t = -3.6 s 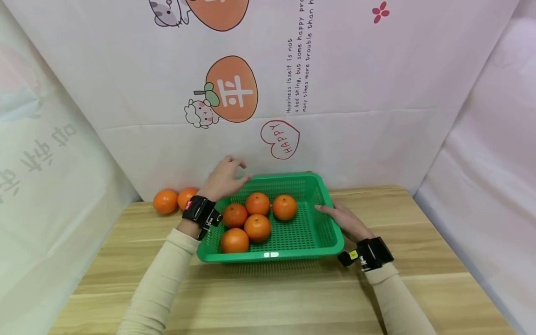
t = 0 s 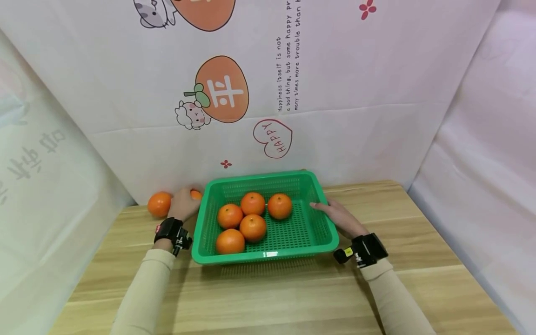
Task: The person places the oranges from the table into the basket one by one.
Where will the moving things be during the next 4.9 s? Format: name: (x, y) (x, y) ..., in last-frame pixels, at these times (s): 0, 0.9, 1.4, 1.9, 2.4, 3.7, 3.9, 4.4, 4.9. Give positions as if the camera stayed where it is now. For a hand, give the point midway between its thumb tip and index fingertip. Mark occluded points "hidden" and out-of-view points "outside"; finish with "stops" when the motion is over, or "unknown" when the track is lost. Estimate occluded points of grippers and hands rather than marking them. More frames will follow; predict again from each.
orange: (191, 198) (197, 176) (233, 178) (275, 200) (290, 213) (295, 233) stops
left hand: (207, 195) (216, 170) (253, 177) (294, 201) (309, 220) (318, 233) (318, 233) (318, 231) (319, 219)

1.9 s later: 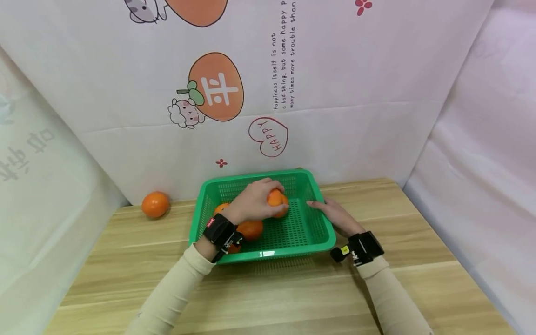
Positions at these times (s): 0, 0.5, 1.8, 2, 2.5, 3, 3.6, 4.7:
orange: (271, 199) (286, 212) (292, 232) stops
left hand: (290, 200) (306, 218) (315, 232) (315, 231) (315, 230) (316, 218) (313, 205) (292, 194)

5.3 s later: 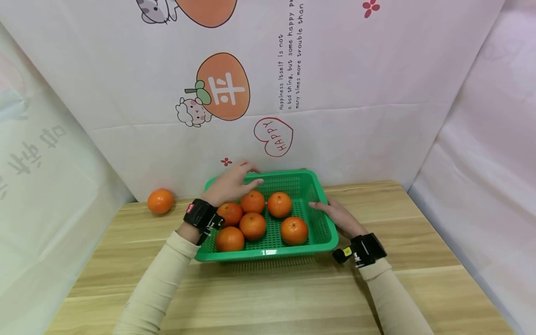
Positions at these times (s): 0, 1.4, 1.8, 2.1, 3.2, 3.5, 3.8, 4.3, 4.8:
orange: (161, 201) (161, 201) (159, 200) (158, 199) (155, 204) (155, 206) (157, 208) (164, 200) (172, 195)
left hand: (266, 179) (193, 178) (182, 188) (173, 194) (169, 202) (168, 204) (171, 205) (180, 198) (189, 193)

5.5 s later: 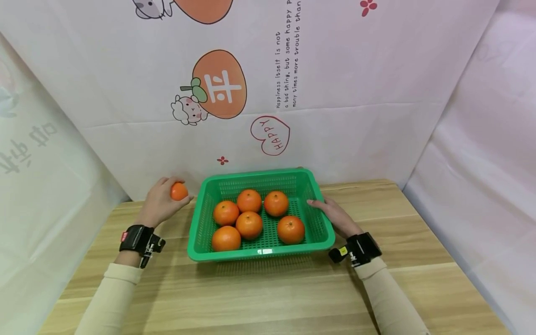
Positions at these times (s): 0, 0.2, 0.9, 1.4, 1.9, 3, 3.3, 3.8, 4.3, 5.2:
orange: (175, 193) (177, 193) (189, 190) (198, 188) (209, 189) (236, 190) (249, 196) (264, 205) (272, 210) (273, 211)
left hand: (192, 190) (194, 190) (207, 187) (216, 187) (228, 186) (255, 188) (267, 196) (281, 207) (289, 212) (290, 216)

